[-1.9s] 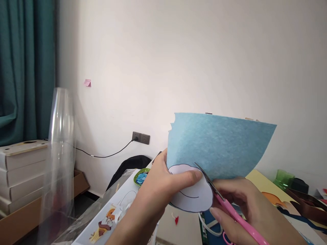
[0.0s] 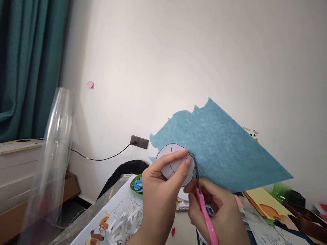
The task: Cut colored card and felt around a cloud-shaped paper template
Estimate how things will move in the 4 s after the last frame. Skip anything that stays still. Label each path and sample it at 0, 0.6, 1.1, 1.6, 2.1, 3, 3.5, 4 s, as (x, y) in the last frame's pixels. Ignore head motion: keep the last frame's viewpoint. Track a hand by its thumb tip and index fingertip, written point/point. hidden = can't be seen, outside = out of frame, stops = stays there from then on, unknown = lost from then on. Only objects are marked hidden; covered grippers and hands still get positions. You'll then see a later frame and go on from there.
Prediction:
blue felt sheet: (217, 148) (212, 148) (212, 147) (212, 149) (211, 149) (207, 154) stops
white cloud-shaped paper template: (175, 165) (174, 165) (175, 166) (176, 167) (176, 167) (176, 169) (177, 172) (178, 172)
pink-handled scissors: (199, 187) (201, 186) (201, 186) (202, 186) (202, 186) hidden hidden (210, 193)
left hand: (191, 159)/(188, 155) (192, 158)/(188, 149) (191, 157)/(187, 148) (192, 158)/(186, 147) (190, 157)/(186, 149) (191, 159)/(193, 153) stops

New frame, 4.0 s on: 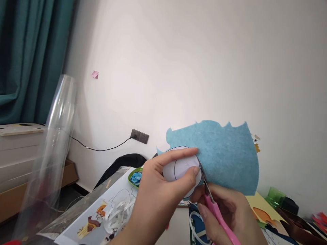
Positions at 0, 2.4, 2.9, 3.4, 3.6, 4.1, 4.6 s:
blue felt sheet: (215, 157) (212, 163) (213, 165) (209, 170) (209, 174) (212, 177) (204, 172)
white cloud-shaped paper template: (182, 171) (183, 170) (183, 171) (180, 167) (186, 174) (188, 184) (178, 172)
pink-handled scissors: (210, 195) hidden hidden (277, 185) (262, 179) (268, 180) (263, 188)
left hand: (199, 163)/(201, 154) (196, 161)/(193, 152) (197, 160)/(192, 150) (195, 159)/(193, 151) (196, 165)/(199, 161) (200, 171)/(202, 170) (189, 157)/(191, 152)

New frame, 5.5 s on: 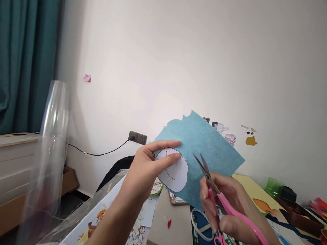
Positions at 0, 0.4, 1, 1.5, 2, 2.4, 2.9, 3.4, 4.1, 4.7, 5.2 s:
blue felt sheet: (197, 158) (197, 154) (197, 149) (198, 148) (200, 148) (201, 149) (201, 151) (203, 154) (203, 154) (202, 156) (203, 157)
white cloud-shaped paper template: (172, 169) (173, 173) (177, 177) (178, 180) (179, 183) (180, 184) (181, 186) (181, 189) (180, 189) (182, 191) (181, 193)
pink-handled scissors: (213, 185) (209, 191) (202, 187) (201, 187) (201, 190) (202, 189) (204, 191) (207, 194) (209, 195) stops
left hand: (182, 153)/(178, 145) (183, 153)/(180, 144) (188, 157)/(184, 148) (189, 161)/(185, 151) (188, 165)/(184, 151) (190, 164)/(186, 151) (190, 168)/(188, 154) (192, 170)/(189, 156) (190, 165)/(190, 155) (191, 170)/(191, 158) (194, 170)/(193, 160)
right hand: (220, 220)/(203, 199) (204, 216)/(197, 208) (191, 205)/(191, 206) (185, 206)/(181, 198) (185, 204)/(180, 183) (186, 205)/(176, 189) (192, 208)/(192, 211) (197, 209)/(198, 215) (200, 209)/(196, 208) unknown

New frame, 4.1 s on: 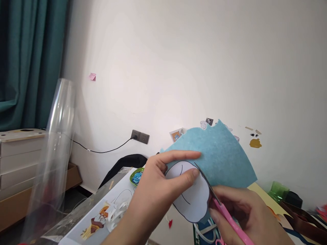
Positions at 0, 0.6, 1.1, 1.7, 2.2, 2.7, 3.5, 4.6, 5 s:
blue felt sheet: (212, 157) (211, 158) (213, 160) (214, 163) (212, 158) (211, 160) (209, 158) (208, 162) (210, 163)
white cloud-shaped paper template: (189, 191) (190, 194) (190, 195) (188, 197) (190, 174) (179, 167) (181, 177) stops
pink-handled scissors: (216, 199) (216, 199) (217, 200) (218, 202) (215, 186) (203, 183) (210, 192) (212, 194) (213, 194)
left hand: (199, 167)/(198, 157) (200, 173)/(199, 160) (203, 173)/(201, 162) (205, 176)/(204, 164) (196, 159)/(181, 135) (196, 156)/(189, 168) (199, 166)/(189, 172) (197, 168)/(191, 178) (201, 169)/(192, 176)

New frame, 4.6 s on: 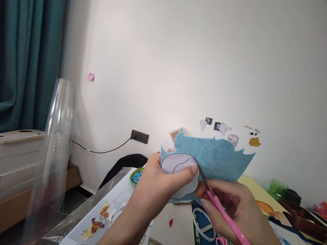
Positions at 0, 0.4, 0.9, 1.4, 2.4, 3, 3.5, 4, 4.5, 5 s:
blue felt sheet: (207, 161) (208, 162) (207, 161) (208, 161) (200, 172) (210, 186) (203, 169) (210, 157) (211, 160) (210, 162)
white cloud-shaped paper template: (180, 176) (182, 176) (182, 179) (183, 181) (178, 163) (189, 190) (188, 189) (190, 190) (189, 194) (189, 198)
pink-handled scissors: (211, 192) (212, 192) (213, 194) (213, 195) (267, 177) (255, 173) (223, 195) (217, 193) (214, 196) (214, 197)
left hand: (196, 167)/(190, 176) (199, 167)/(191, 174) (201, 170)/(189, 179) (200, 172)/(190, 178) (188, 146)/(184, 155) (195, 174)/(206, 169) (194, 163)/(194, 152) (194, 163)/(197, 151) (200, 167)/(199, 157) (199, 175)/(200, 164)
right hand: (200, 205)/(197, 205) (201, 207)/(201, 208) (199, 211)/(201, 199) (201, 207)/(202, 198) (244, 185)/(237, 180) (240, 176)/(240, 169) (228, 224)/(212, 213) (211, 217)/(206, 215) (202, 217)/(204, 213) (205, 219)/(211, 216)

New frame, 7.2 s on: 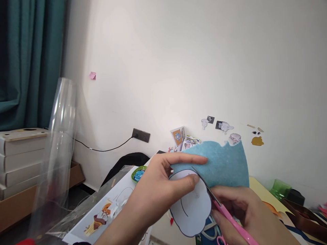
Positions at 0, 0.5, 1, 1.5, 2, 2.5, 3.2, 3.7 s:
blue felt sheet: (215, 167) (215, 168) (214, 170) (206, 164) (204, 164) (203, 164) (202, 165) (202, 169)
white cloud-shaped paper template: (190, 202) (189, 204) (189, 204) (184, 173) (184, 178) (185, 182) stops
pink-handled scissors: (217, 201) (218, 203) (212, 192) (208, 182) (212, 189) (212, 189) (212, 189) (214, 191)
left hand: (201, 177)/(204, 165) (199, 180)/(205, 168) (202, 178)/(204, 163) (198, 158)/(188, 165) (201, 160)/(186, 170) (200, 166)/(190, 169) (198, 166)/(192, 171) (199, 170)/(192, 177)
right hand: (209, 215)/(213, 222) (210, 216)/(219, 227) unknown

